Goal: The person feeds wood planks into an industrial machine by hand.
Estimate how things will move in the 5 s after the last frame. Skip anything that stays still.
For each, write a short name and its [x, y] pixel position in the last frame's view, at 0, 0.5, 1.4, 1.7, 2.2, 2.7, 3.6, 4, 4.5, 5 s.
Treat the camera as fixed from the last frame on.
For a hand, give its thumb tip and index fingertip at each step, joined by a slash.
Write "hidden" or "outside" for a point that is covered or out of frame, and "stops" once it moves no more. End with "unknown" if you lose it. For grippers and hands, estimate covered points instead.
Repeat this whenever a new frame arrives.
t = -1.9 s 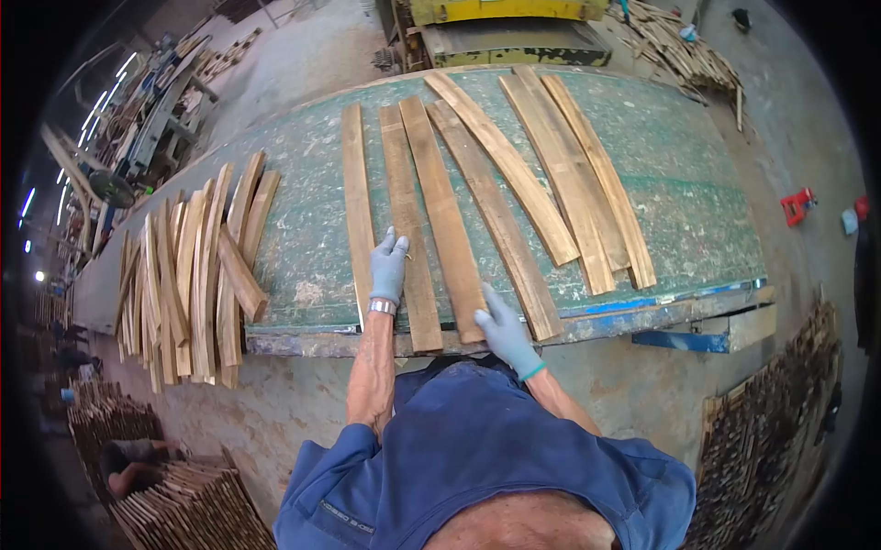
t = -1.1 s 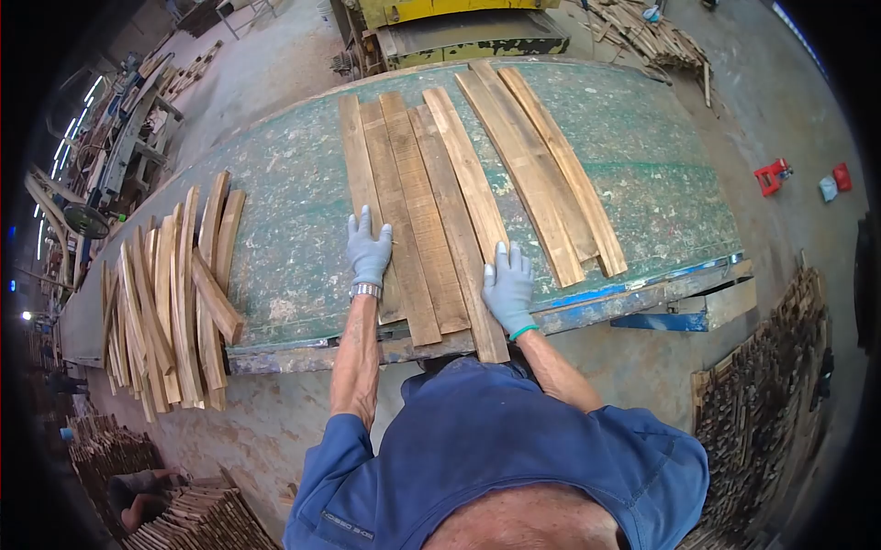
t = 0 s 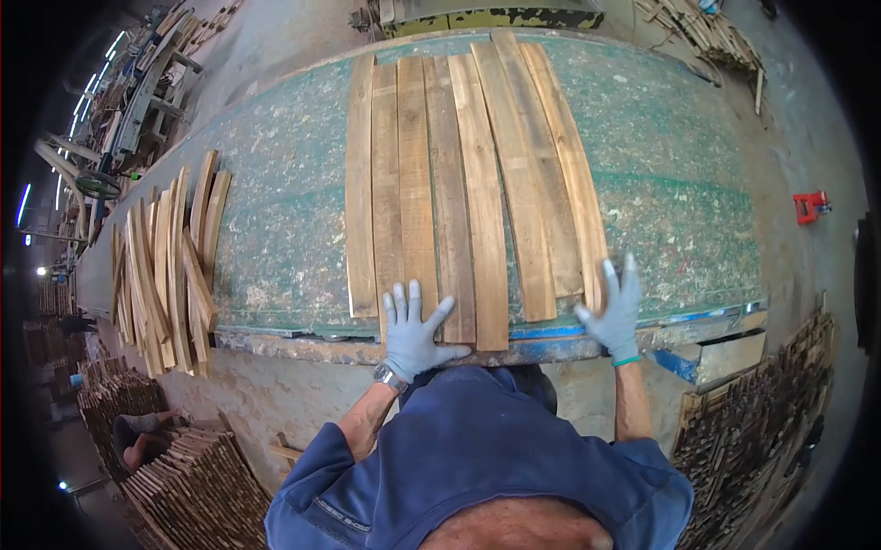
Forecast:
long tan plank: [359, 186] [359, 186] [359, 186] [359, 186] [359, 186] [359, 186] [359, 186] [359, 186] [395, 170] [334, 198]
brown wooden plank: [387, 192] [397, 133] [414, 63] [415, 62] [415, 18] [410, 11] outside hidden hidden hidden
saw-marked brown plank: [416, 186] [428, 127] [436, 69] [435, 63] [430, 17] [425, 5] outside hidden hidden hidden
grey-brown plank: [450, 195] [458, 129] [462, 70] [460, 68] [453, 18] [447, 5] outside hidden hidden hidden
pale wooden plank: [483, 197] [489, 134] [491, 73] [489, 64] [473, 19] [465, 8] outside hidden hidden hidden
light tan plank: [519, 176] [517, 119] [514, 67] [512, 64] [494, 19] [485, 8] outside hidden hidden hidden
greyish tan plank: [545, 162] [541, 102] [534, 54] [533, 51] [512, 15] [505, 4] outside hidden hidden hidden
golden wooden plank: [574, 172] [566, 106] [558, 51] [557, 49] [533, 13] outside outside hidden hidden hidden
left hand: [464, 352]/[450, 298] [475, 264]/[468, 211] [516, 198]/[494, 142] [501, 169]/[475, 123] [481, 73]/[457, 41] [471, 42]/[447, 17] [449, 25]/[425, 3] [310, 75]/[296, 58] [162, 285]/[159, 292] [189, 267]/[192, 268]
right hand: [573, 305]/[606, 262] [553, 240]/[576, 185] [540, 165]/[554, 118] [542, 157]/[555, 113] [520, 67]/[529, 37] [502, 36]/[511, 14] [478, 19]/outside [412, 132]/[421, 95] [357, 227]/[365, 185] [298, 262]/[302, 226]

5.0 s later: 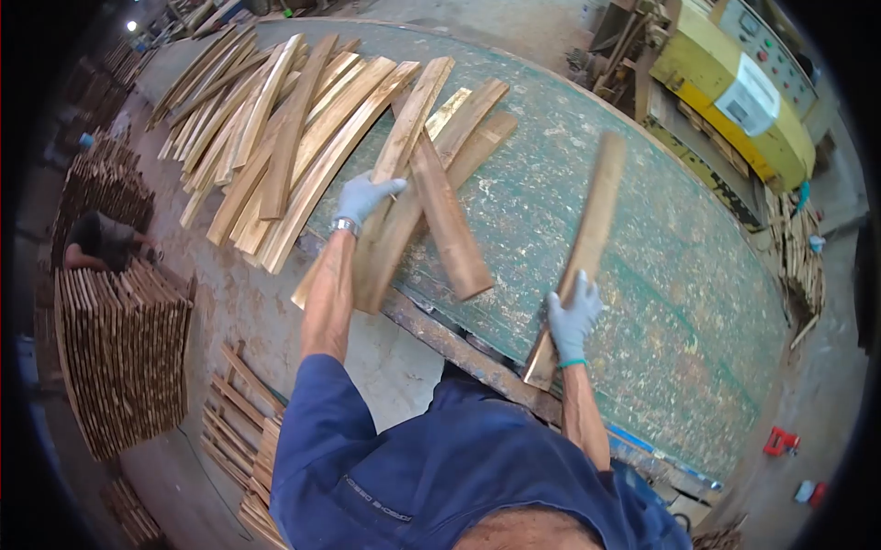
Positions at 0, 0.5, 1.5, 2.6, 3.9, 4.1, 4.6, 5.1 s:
long tan plank: [586, 254] [614, 320] [614, 320] [614, 320] [614, 320] [614, 320] [643, 324] [647, 334]
thick tan plank: [394, 162] [559, 229] [630, 300] [609, 506] hidden hidden hidden hidden
reddish brown plank: [443, 206] [443, 206] [677, 343] [642, 362] [642, 362] [642, 362] [642, 362] [663, 347]
bright cream plank: [438, 124] [438, 124] [438, 124] [593, 282] [584, 295] [588, 297] [600, 294] [600, 294]
knotty tan plank: hidden hidden [589, 244] [621, 244] [611, 256] [605, 253] [592, 267] [584, 270]
pale plank with reddish knot: [328, 165] [328, 165] [328, 165] [328, 165] [328, 165] [328, 165] [328, 165] [480, 193]
left hand: [404, 181]/[387, 179] [581, 249]/[566, 236] [589, 270]/[577, 222] [567, 314]/[574, 279] [568, 319]/[578, 283] [569, 318]/[578, 282] [569, 311]/[580, 271] [471, 202]/[481, 183]
right hand: [552, 296]/[584, 272] [597, 331]/[614, 313] [618, 383]/[645, 399] [534, 508]/[568, 520] [475, 400]/[487, 399] [487, 442]/[496, 446] [559, 372]/[594, 370] [601, 394]/[628, 402]

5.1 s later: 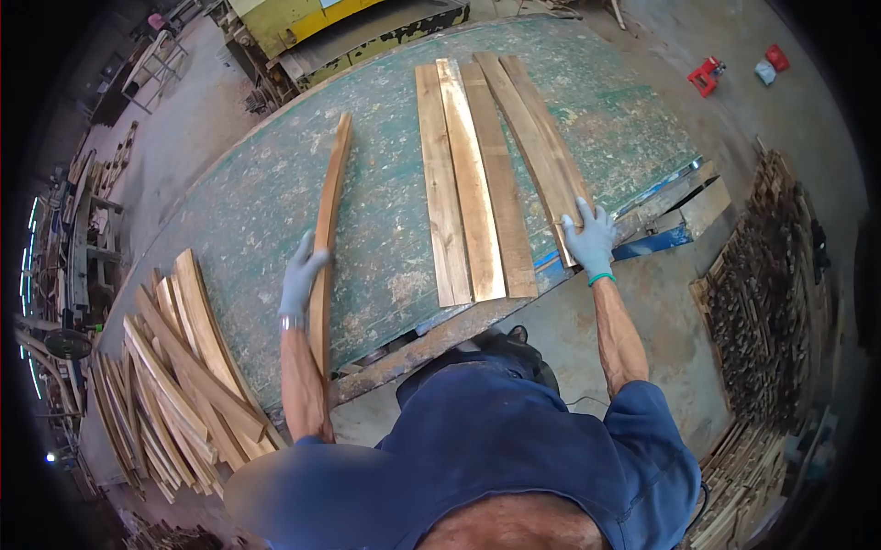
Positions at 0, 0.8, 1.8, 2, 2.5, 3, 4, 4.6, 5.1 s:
long tan plank: [531, 154] [559, 142] [547, 142] [534, 142] [529, 137] [488, 114] [395, 39] [367, 34] [354, 37]
reddish brown plank: [551, 144] [581, 142] [560, 123] [545, 120] [533, 133] [497, 109] [408, 30] [379, 25] [365, 26]
bright cream plank: [469, 179] [499, 141] [485, 173] [476, 179] [470, 177] [425, 155] [361, 71] [338, 58] [326, 59]
knotty tan plank: [440, 186] [440, 186] [468, 170] [464, 175] [458, 169] [417, 148] [344, 59] [323, 51] [311, 52]
dull brown plank: [498, 179] [498, 179] [501, 166] [488, 168] [482, 167] [435, 145] [381, 68] [354, 52] [342, 51]
pale plank with reddish knot: [324, 241] [373, 216] [442, 199] [440, 207] [431, 192] [389, 167] [324, 72] [305, 59] [292, 61]
left hand: [326, 253]/[318, 235] [385, 177]/[361, 168] [446, 184]/[419, 172] [444, 191]/[417, 181] [517, 300]/[495, 262] [472, 266]/[438, 229] [400, 113]/[371, 92] [356, 77]/[333, 65] [338, 76]/[318, 60]
right hand: [562, 221]/[583, 200] [538, 256]/[540, 202] [562, 200]/[578, 164] [563, 165]/[574, 145] [550, 157]/[550, 138] [509, 147]/[514, 108] [436, 96]/[430, 65] [380, 61]/[381, 41] [365, 59]/[365, 39]

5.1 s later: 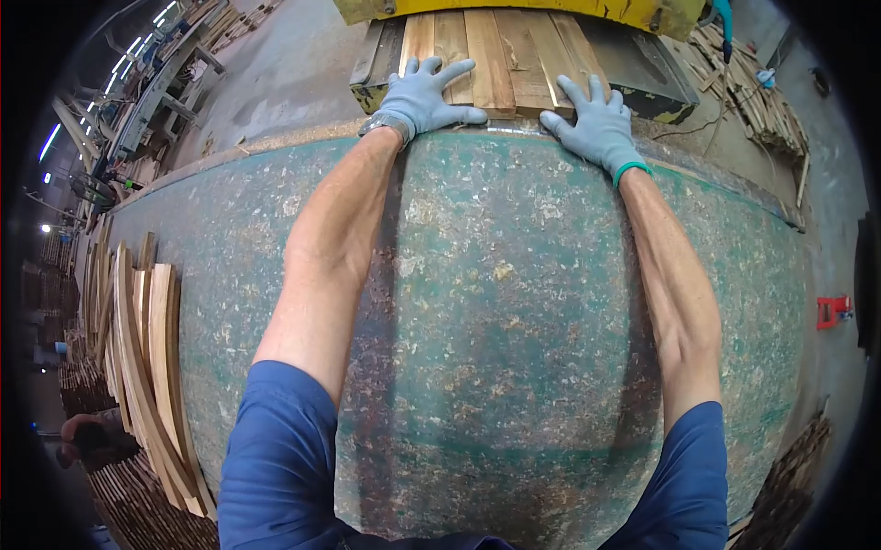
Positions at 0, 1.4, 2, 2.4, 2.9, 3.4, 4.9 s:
smooth whitish plank: hidden [150, 318] [165, 331] [194, 324] [291, 289] [163, 336] [163, 336]
rough-sawn pale plank: hidden [131, 328] [150, 347] [186, 344] [261, 302] [174, 309] [174, 309]
long olive-tan plank: hidden hidden [170, 455] [205, 484] [265, 526] [265, 526] [230, 369]
dark knotty plank: hidden hidden [133, 340] [136, 293] [269, 459] [269, 459] [177, 280]
honey-coloured knotty plank: hidden hidden [200, 471] [241, 497] [273, 504] stops
cream knotty plank: hidden hidden hidden hidden [285, 483] [285, 483] [246, 457]
warm tan plank: hidden [168, 413] [201, 411] [245, 441] [358, 486] [354, 517] outside
smooth brown plank: hidden [165, 375] [166, 377] [182, 456] outside outside outside
left hand: [482, 122]/[466, 64] [134, 396]/[131, 399] [162, 423]/[156, 414] [195, 457]/[187, 416] [245, 417]/[216, 356] [230, 458]/[186, 389] [210, 379]/[197, 331]
right hand: [546, 119]/[566, 79] [219, 481]/[221, 454] [195, 457]/[198, 411] [251, 511]/[265, 480] outside/[462, 545] outside [244, 481]/[267, 459]

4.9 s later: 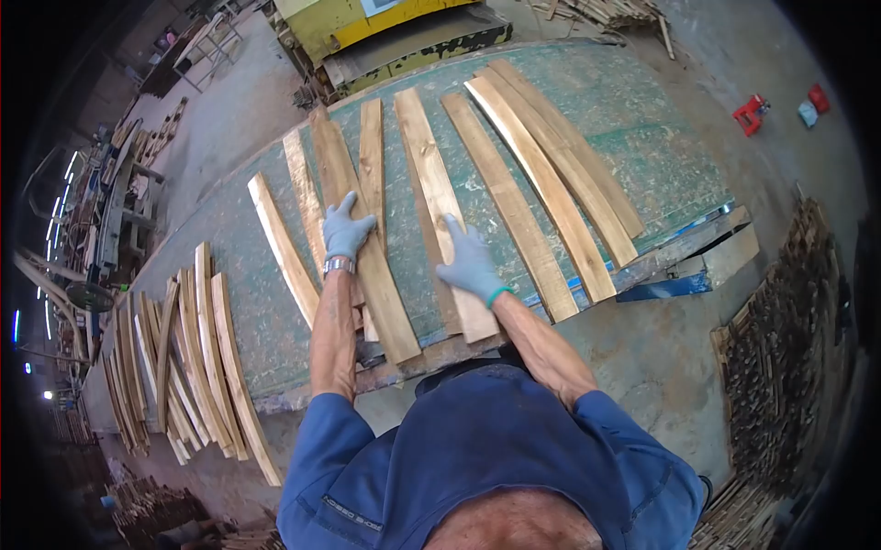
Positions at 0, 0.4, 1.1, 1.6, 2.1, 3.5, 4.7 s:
long olive-tan plank: [365, 247] [336, 253] [341, 271] [311, 265] [303, 279] stops
dark knotty plank: [329, 158] [318, 155] [371, 211] [329, 221] [327, 239] stops
honey-coloured knotty plank: [372, 192] [372, 192] [372, 192] [372, 192] [366, 210] [350, 83] [334, 73]
dark brown rough plank: [428, 234] [428, 234] [428, 234] [428, 234] [386, 188] [368, 69] [349, 62]
cream knotty plank: [443, 209] [484, 212] [449, 198] [449, 198] [449, 198] [388, 73] [363, 60]
medium brown plank: [512, 206] [512, 206] [512, 206] [483, 200] [451, 200] [409, 73] [379, 59]
white-edged golden plank: [544, 186] [544, 186] [544, 186] [518, 156] [454, 145] [411, 24] [387, 45]
warm tan plank: [566, 165] [566, 165] [560, 163] [517, 165] [484, 151] [439, 56] [406, 43]
smooth brown plank: [578, 144] [578, 144] [569, 139] [533, 139] [503, 134] [450, 43] [416, 36]
left hand: [371, 219]/[350, 190] [350, 238]/[323, 200] [350, 248]/[314, 224] [355, 245]/[344, 223] [470, 340]/[440, 294] [421, 138]/[399, 116] [390, 80]/[372, 71]
right hand: [437, 267]/[450, 229] [497, 273]/[511, 234] [586, 207]/[604, 178] [531, 227]/[553, 185] [517, 319]/[507, 256] [468, 116]/[473, 84] [406, 76]/[407, 54]

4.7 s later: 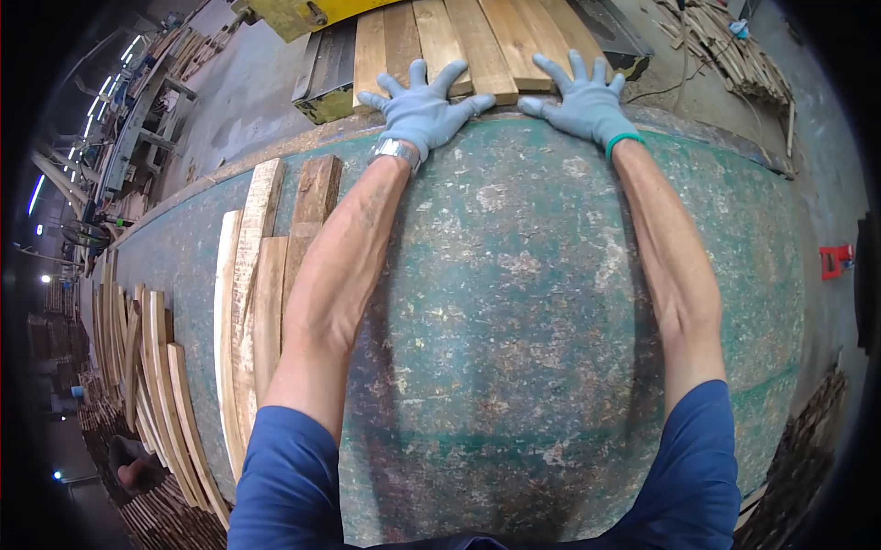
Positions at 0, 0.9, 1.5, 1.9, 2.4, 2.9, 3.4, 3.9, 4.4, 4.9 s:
smooth whitish plank: [227, 337] [242, 345] [303, 428] [294, 407] [276, 430] [276, 430] [266, 414] [304, 407] [294, 413] [292, 298]
rough-sawn pale plank: [249, 282] [274, 326] [321, 410] [321, 428] [296, 441] [296, 441] [297, 440] [335, 417] [322, 418] [335, 290]
long olive-tan plank: [270, 323] [270, 323] [406, 432] [382, 483] [351, 481] [371, 490] [371, 490] [403, 459] [399, 382] [405, 267]
dark knotty plank: [308, 227] [308, 227] [428, 371] [450, 420] [398, 467] [410, 490] [410, 490] [442, 460] [444, 377] [451, 254]
pale yellow plank: hidden [176, 398] [176, 398] [176, 398] [174, 388] [231, 415] [243, 398] [321, 350] [285, 377] [283, 276]
pale beige plank: [189, 433] [189, 433] [189, 433] [189, 433] [189, 433] [189, 433] [213, 443] [282, 381] [243, 386] [238, 278]
left hand: [488, 106]/[457, 67] [238, 401]/[211, 372] [319, 474]/[291, 441] [307, 440]/[292, 403] [188, 424]/[159, 404] [206, 424]/[196, 386] [207, 423]/[192, 412] [253, 321]/[238, 283] [321, 522]/[295, 485] [309, 452]/[285, 398]
right hand: [524, 107]/[540, 57] [359, 513]/[356, 475] [368, 504]/[390, 486] [424, 526]/[429, 516] [368, 540]/[387, 536] [229, 501]/[212, 476] [265, 476]/[264, 459] outside [387, 532]/[398, 520] [361, 470]/[371, 427]

